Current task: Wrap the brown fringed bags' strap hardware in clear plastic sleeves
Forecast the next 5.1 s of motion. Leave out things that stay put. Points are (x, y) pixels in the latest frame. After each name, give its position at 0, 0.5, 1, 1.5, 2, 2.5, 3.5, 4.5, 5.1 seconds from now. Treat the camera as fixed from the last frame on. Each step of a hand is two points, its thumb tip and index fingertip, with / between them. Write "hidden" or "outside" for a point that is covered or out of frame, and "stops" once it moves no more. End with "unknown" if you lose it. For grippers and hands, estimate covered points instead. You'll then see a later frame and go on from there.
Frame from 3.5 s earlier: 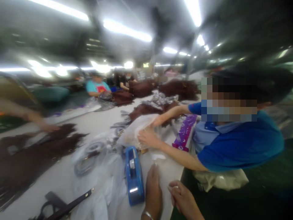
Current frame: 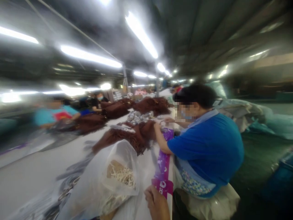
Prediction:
right hand: (147, 191)/(146, 197) (149, 189)/(148, 193) (148, 185)/(147, 193) (150, 216)/(152, 219) unknown

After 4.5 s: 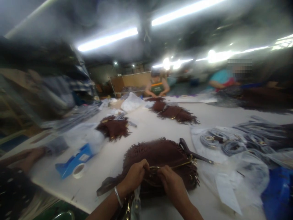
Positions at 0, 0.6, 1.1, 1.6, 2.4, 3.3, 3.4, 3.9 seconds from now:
left hand: (142, 173)/(149, 172) (147, 181)/(152, 176) (149, 175)/(151, 175) (149, 172)/(150, 174) (149, 174)/(149, 174) (146, 182)/(153, 181) (145, 182)/(150, 181) (144, 179)/(150, 179)
right hand: (162, 174)/(159, 177) (155, 178)/(154, 181) (159, 177)/(157, 179) (158, 179)/(156, 182) (155, 181)/(153, 182) (157, 185)/(153, 186) (157, 184)/(152, 185) (158, 183)/(153, 182)

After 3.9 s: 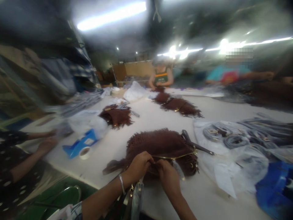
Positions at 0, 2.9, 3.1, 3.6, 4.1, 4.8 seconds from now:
brown fringed bag with gold zipper: (161, 150) (166, 145) (171, 153) (168, 150) (166, 149) (166, 148)
coiled strap in clear plastic sleeve: hidden (202, 144) (198, 142) (148, 151) (143, 148) (135, 153)
left hand: (149, 163)/(154, 164) (203, 146)/(198, 145) (197, 142)/(193, 142) (148, 159)/(146, 158) (155, 148)/(156, 149) (155, 154)/(155, 156)

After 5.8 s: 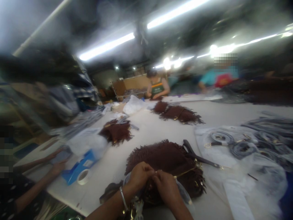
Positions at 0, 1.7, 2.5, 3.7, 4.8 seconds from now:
brown fringed bag with gold zipper: (165, 165) (160, 167) (157, 164) (160, 168) (158, 172)
coiled strap in clear plastic sleeve: (130, 180) (130, 182) (134, 174) (130, 182) outside
left hand: (153, 171)/(153, 174) (155, 174)/(156, 178) (158, 183)/(158, 186) (151, 174)/(156, 171) (149, 197)/(149, 194)
right hand: (156, 176)/(155, 183) (159, 178)/(158, 181) (160, 183)/(161, 179) (156, 179)/(160, 180) outside

